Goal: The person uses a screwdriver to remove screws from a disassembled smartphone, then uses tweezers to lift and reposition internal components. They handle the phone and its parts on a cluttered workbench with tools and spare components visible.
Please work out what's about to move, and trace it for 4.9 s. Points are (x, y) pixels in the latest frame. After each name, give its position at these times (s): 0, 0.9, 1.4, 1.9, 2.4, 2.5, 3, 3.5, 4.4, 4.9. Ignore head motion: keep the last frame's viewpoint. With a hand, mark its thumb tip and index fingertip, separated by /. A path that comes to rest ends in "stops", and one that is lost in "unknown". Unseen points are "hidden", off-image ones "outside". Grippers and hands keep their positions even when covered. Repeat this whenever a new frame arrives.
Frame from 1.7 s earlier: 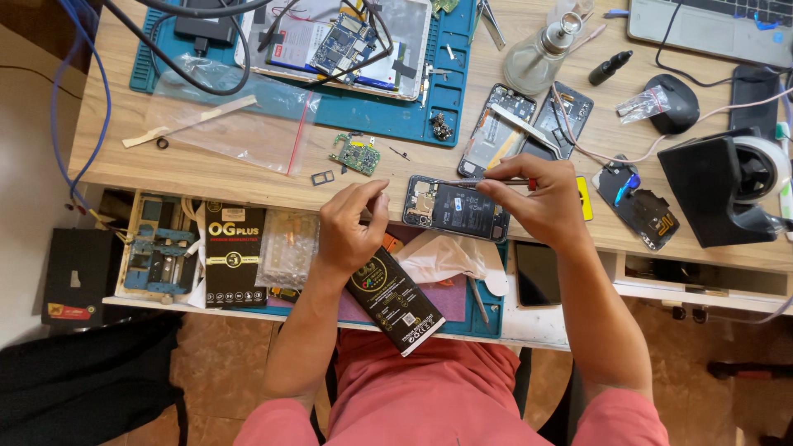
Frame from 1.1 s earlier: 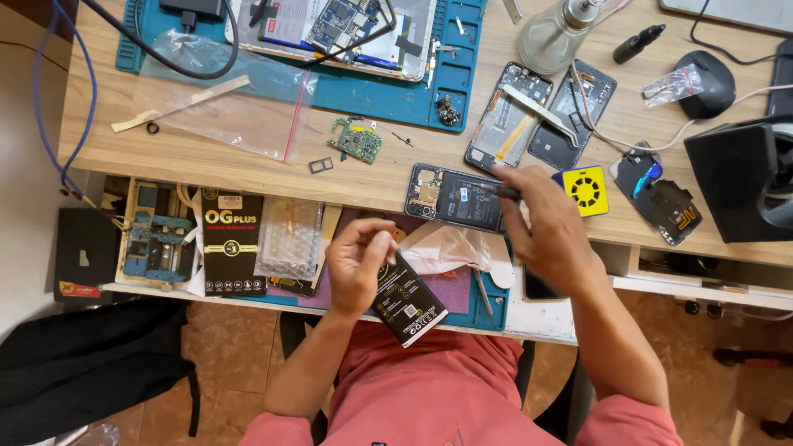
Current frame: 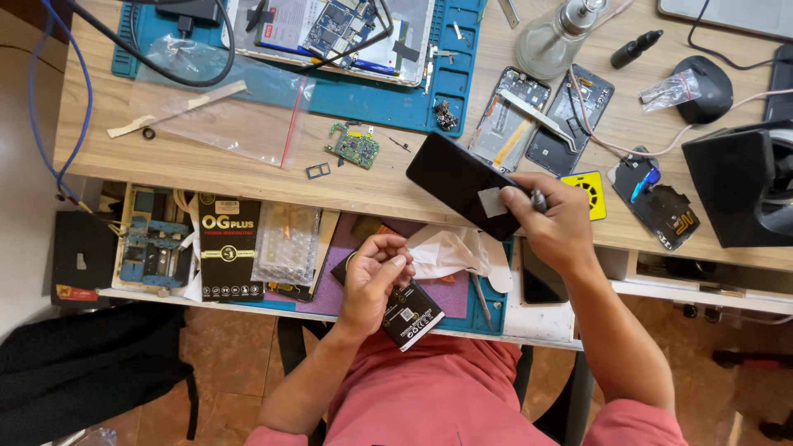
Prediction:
opened smartphone with exposed battery: (466, 185) (470, 246) (489, 281) (473, 281) (471, 280) (472, 280) (465, 283) (458, 288) (360, 228) (369, 173)
precision screwdriver with red cap: (535, 198) (551, 294) (557, 209) (529, 205) (528, 211) (533, 212) (528, 220) (517, 222) (494, 208) (478, 197)
left hand: (401, 258)/(402, 241) (432, 192)/(488, 172) (473, 218)/(502, 194) (464, 221)/(495, 197) (471, 236)/(497, 199) (471, 237)/(499, 199) (467, 240)/(493, 200) (466, 249)/(493, 207) (322, 192)/(367, 169) (371, 151)/(321, 98)
right hand: (505, 190)/(502, 177) (518, 283)/(519, 249) (521, 211)/(510, 208) (493, 208)/(490, 217) (490, 228)/(484, 219) (492, 229)/(486, 219) (493, 237)/(486, 229) (489, 242)/(488, 240) (488, 211)/(487, 185) (470, 200)/(468, 190)

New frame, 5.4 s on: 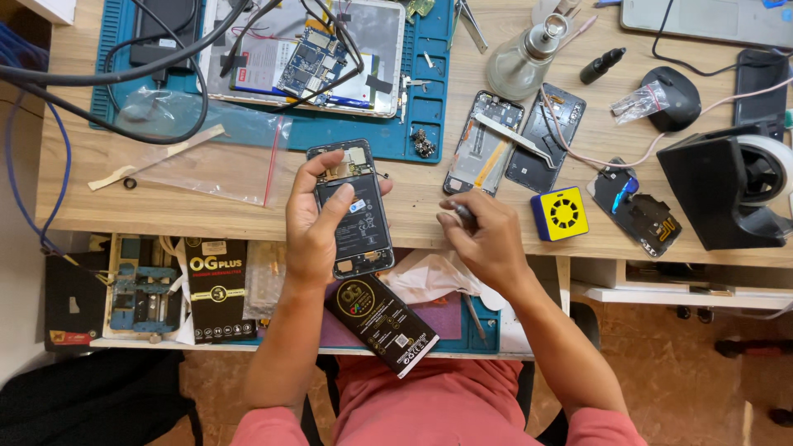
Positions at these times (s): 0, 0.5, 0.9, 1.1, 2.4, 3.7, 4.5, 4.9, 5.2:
opened smartphone with exposed battery: (351, 208) (331, 211) (375, 230) (420, 242) (425, 234) (425, 234) (429, 245) stops
precision screwdriver with red cap: (463, 213) (420, 204) (447, 202) (450, 215) (480, 242) (502, 219) (482, 204) stops
left hand: (351, 194)/(342, 159) (329, 196)/(323, 164) (396, 207)/(408, 201) (431, 217)/(436, 211) (441, 211)/(445, 213) (396, 198)/(388, 154) (421, 219)/(421, 179) (421, 219)/(421, 179) (415, 214)/(415, 178)
right hand: (443, 216)/(443, 205) (419, 214)/(416, 202) (432, 206)/(432, 208) (439, 215)/(443, 209) (473, 245)/(469, 240) (498, 227)/(518, 212) (479, 210)/(481, 196) (473, 206)/(475, 193) (475, 208)/(474, 193)

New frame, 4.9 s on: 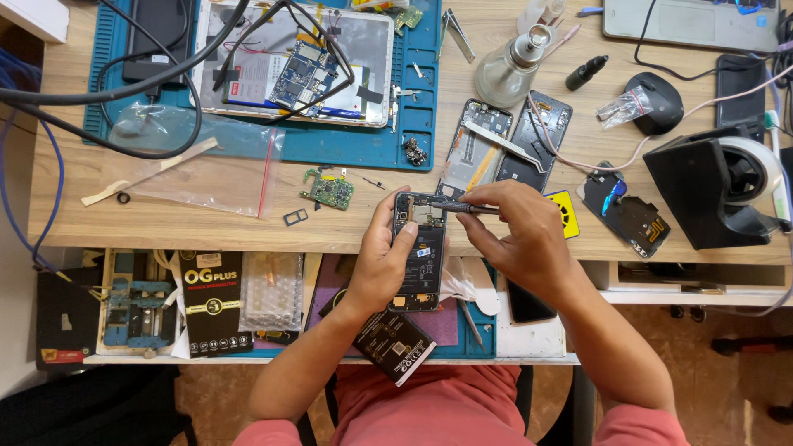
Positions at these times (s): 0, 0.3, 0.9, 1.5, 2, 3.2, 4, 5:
opened smartphone with exposed battery: (418, 251) (418, 252) (420, 253) (418, 255) (418, 255) (420, 267) (427, 270) (431, 274)
precision screwdriver with red cap: (466, 208) (466, 208) (452, 211) (440, 206) (444, 203) (510, 244) (496, 246) (496, 239)
left hand: (412, 226)/(411, 187) (407, 222)/(406, 186) (413, 224)/(412, 185) (410, 230)/(411, 189) (414, 248)/(413, 191) (422, 256)/(422, 196) (425, 257)/(432, 200) (423, 269)/(422, 205)
right hand: (463, 213)/(464, 200) (464, 215)/(463, 200) (454, 211)/(470, 215) (440, 201)/(473, 207) (445, 214)/(463, 202) (480, 243)/(481, 225) (474, 247)/(468, 229) (475, 242)/(465, 222)

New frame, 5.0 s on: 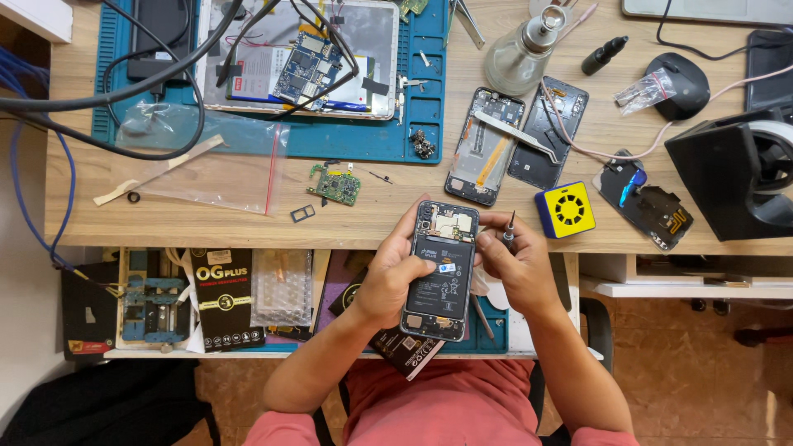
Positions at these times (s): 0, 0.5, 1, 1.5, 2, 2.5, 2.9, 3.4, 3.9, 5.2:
opened smartphone with exposed battery: (440, 271) (440, 270) (440, 249) (453, 257) (455, 258) (450, 258) (461, 267) (456, 262) (460, 261) (451, 256)
precision screwdriver with red cap: (508, 234) (508, 234) (495, 260) (513, 263) (512, 264) (510, 264) (464, 277) (457, 272) (463, 274) (521, 272)
left hand: (433, 265)/(431, 199) (432, 268)/(427, 198) (433, 250)/(409, 179) (415, 235)/(422, 201) (418, 231)/(427, 202) (414, 230)/(423, 205) (426, 238)/(434, 211) (421, 241)/(432, 210) (427, 242)/(430, 210) (414, 235)/(417, 208)
right hand: (486, 237)/(476, 217) (484, 237)/(474, 220) (465, 265)/(469, 214) (482, 269)/(481, 232) (480, 270)/(479, 233) (480, 270)/(483, 230) (472, 252)/(446, 242) (466, 249)/(439, 237) (464, 261)/(442, 239) (490, 277)/(480, 228)

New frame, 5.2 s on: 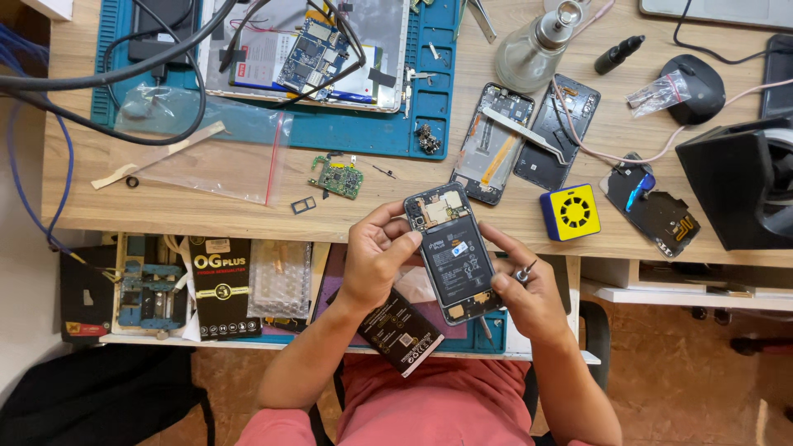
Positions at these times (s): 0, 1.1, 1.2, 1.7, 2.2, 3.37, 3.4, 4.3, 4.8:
opened smartphone with exposed battery: (455, 254) (469, 264) (467, 259) (440, 226) (446, 222) stops
precision screwdriver with red cap: (524, 273) (548, 283) (544, 280) (508, 270) (531, 276) (460, 286) (460, 286) (464, 287) (465, 277)
left hand: (417, 231)/(420, 203) (383, 189)/(378, 194) (382, 188)/(376, 197) (374, 223)/(361, 226) (391, 245)/(374, 215) (408, 264)/(418, 197) (408, 263)/(418, 197) (414, 269)/(404, 195) (416, 262)/(401, 197)
right hand: (493, 277)/(485, 226) (508, 281)/(502, 246) (508, 279)/(502, 246) (473, 276)/(491, 225) (500, 266)/(538, 233) (470, 294)/(465, 291) (469, 294)/(465, 291) (476, 294)/(471, 292) (473, 286)/(469, 279)

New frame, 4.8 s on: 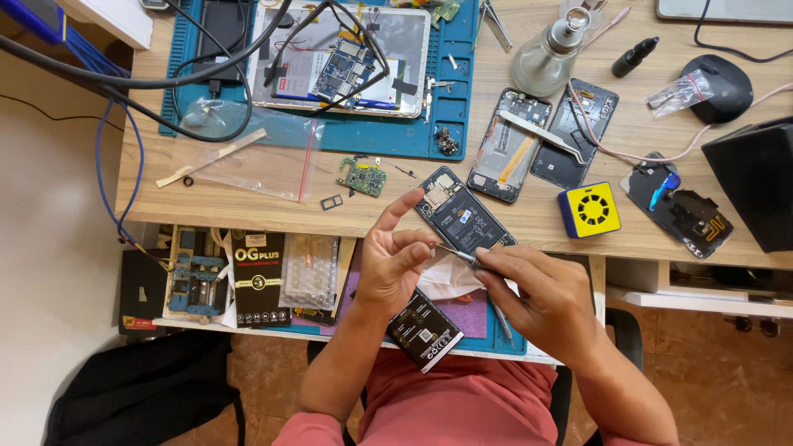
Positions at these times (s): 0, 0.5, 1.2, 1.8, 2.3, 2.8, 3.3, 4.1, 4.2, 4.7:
precision screwdriver with red cap: (471, 259) (472, 259) (480, 249) (499, 200) (495, 200) (500, 206) (463, 214) (452, 211) (453, 211) (423, 211)
left hand: (429, 250)/(417, 193) (427, 240)/(411, 196) (435, 237)/(407, 195) (433, 201)/(406, 174) (386, 192)/(397, 173) (455, 242)/(420, 170) (435, 237)/(413, 212) stops
right hand: (479, 267)/(474, 259) (479, 267)/(470, 259) (486, 254)/(478, 253) (493, 202)/(518, 183) (497, 201)/(521, 181) (493, 212)/(520, 184) (456, 221)/(461, 192) (449, 219)/(446, 187) (449, 219)/(442, 187) (422, 207)/(436, 205)

